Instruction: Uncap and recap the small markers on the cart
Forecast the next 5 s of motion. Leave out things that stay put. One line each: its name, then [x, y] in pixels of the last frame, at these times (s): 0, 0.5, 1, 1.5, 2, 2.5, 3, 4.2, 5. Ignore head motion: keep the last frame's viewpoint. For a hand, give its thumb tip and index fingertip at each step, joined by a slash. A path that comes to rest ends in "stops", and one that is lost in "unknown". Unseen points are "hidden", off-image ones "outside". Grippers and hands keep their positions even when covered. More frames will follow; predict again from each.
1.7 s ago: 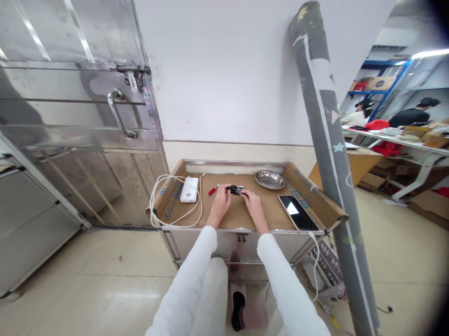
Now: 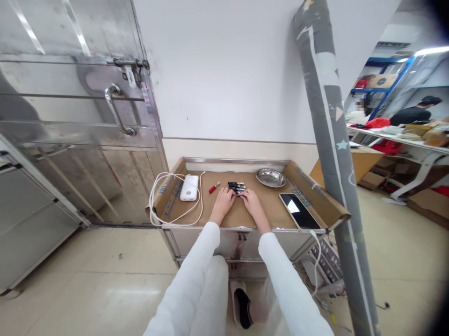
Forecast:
small red marker: [214, 188] [214, 188] [217, 183] [218, 185] [222, 193] [235, 189] [235, 189] [239, 195] [235, 194]
left hand: [233, 195]/[234, 197] [231, 194]/[232, 195] [215, 189]/[217, 184] [219, 194]/[218, 185] [220, 196]/[219, 196] [235, 190]/[237, 189] [236, 191]/[236, 185] [236, 193]/[237, 193] [237, 196]/[238, 194]
right hand: [241, 195]/[236, 196] [246, 196]/[240, 196] [246, 196]/[240, 197] [239, 200]/[230, 199] [241, 196]/[234, 193] [240, 192]/[239, 187] [241, 194]/[236, 191] [247, 189]/[244, 188] [240, 194]/[234, 193]

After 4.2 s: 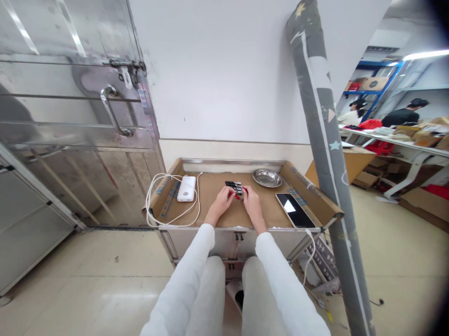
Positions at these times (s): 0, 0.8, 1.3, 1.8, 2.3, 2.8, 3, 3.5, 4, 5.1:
left hand: [233, 194]/[235, 194] [234, 197]/[236, 195] [234, 199]/[235, 199] [229, 204]/[237, 209] [232, 204]/[236, 207] [232, 202]/[232, 201] [230, 197]/[230, 196] [214, 180]/[216, 178] [210, 191]/[211, 195] [217, 185]/[219, 193]
right hand: [245, 190]/[241, 189] [238, 195]/[232, 194] [238, 196]/[232, 195] [244, 193]/[238, 190] [243, 195]/[238, 193] [237, 202]/[235, 202] [242, 196]/[239, 196] [243, 197]/[239, 196] [243, 197]/[238, 197] [241, 193]/[235, 191]

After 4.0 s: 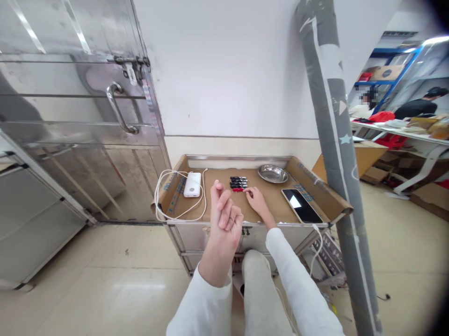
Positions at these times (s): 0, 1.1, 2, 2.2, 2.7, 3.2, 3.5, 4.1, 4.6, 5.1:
left hand: [218, 186]/[220, 190] [223, 180]/[224, 188] [235, 192]/[237, 191] [235, 192]/[236, 193] [235, 190]/[236, 190] [235, 188]/[237, 188] [236, 189]/[239, 189] [236, 189]/[239, 189] [236, 189]/[238, 187] [237, 191]/[238, 184]

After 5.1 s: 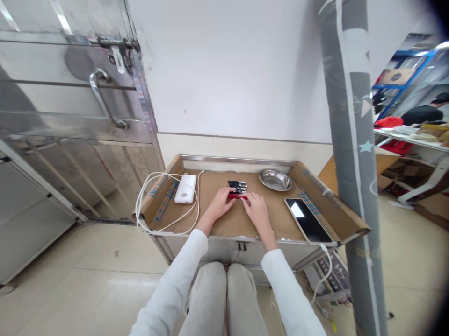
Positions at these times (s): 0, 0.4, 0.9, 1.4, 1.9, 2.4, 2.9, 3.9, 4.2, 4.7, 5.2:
small red marker: [236, 196] [237, 202] [236, 195] [236, 195] [220, 190] [220, 191] [223, 190] [214, 194] [218, 192] [221, 191] [225, 192]
left hand: [234, 199]/[237, 192] [238, 205]/[237, 202] [234, 199]/[236, 196] [234, 198]/[236, 196] [218, 193]/[218, 192] [216, 193]/[218, 192] [224, 195]/[227, 194] [226, 196]/[229, 197] [223, 196]/[226, 193] stops

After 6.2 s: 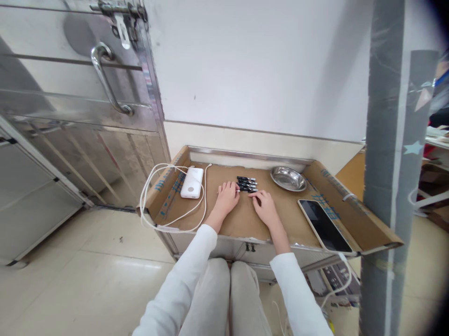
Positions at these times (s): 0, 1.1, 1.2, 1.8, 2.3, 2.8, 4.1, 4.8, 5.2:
small red marker: [236, 191] [242, 196] [242, 196] hidden hidden [227, 197] [239, 188] [235, 190] [226, 190]
left hand: [236, 192]/[237, 190] [240, 191]/[240, 191] [241, 192]/[240, 192] [244, 197]/[246, 197] [247, 196]/[247, 196] [246, 196]/[246, 195] [236, 186]/[236, 181] [227, 189]/[230, 189] [248, 194]/[253, 188]
right hand: [255, 198]/[249, 197] [253, 199]/[248, 192] [253, 199]/[248, 193] [262, 198]/[257, 192] [257, 197]/[255, 196] [257, 198]/[255, 198] [263, 194]/[260, 193] [262, 195]/[260, 194] [266, 193]/[263, 193]

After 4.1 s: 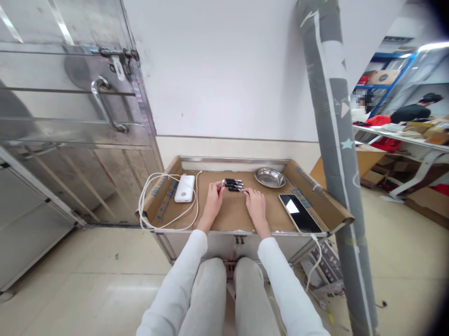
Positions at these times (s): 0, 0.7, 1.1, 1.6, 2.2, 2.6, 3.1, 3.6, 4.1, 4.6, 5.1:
small red marker: [220, 186] [219, 189] [211, 190] stops
small black marker: [236, 189] [236, 189] [240, 191] [237, 192] [222, 189] [219, 189] [214, 187] stops
small black marker: [235, 187] [235, 187] [235, 187] [235, 187] [235, 187] [235, 187] [235, 187] [235, 187] [235, 187] [238, 203] [232, 193]
left hand: [222, 188]/[223, 183] [217, 192]/[219, 192] [235, 194]/[239, 188] [235, 194]/[235, 192] [217, 192]/[217, 190] [219, 192]/[219, 191] [225, 192]/[224, 189] [233, 194]/[231, 193] [232, 193]/[236, 187] [238, 203]/[235, 202] [230, 195]/[229, 194]
right hand: [247, 193]/[245, 193] [247, 193]/[246, 194] [250, 191]/[248, 192] [248, 192]/[246, 192] [242, 196]/[239, 185] [238, 194]/[233, 187] [242, 193]/[237, 188] [241, 194]/[239, 194] [241, 192]/[238, 193] [247, 190]/[243, 188] [244, 192]/[240, 191]

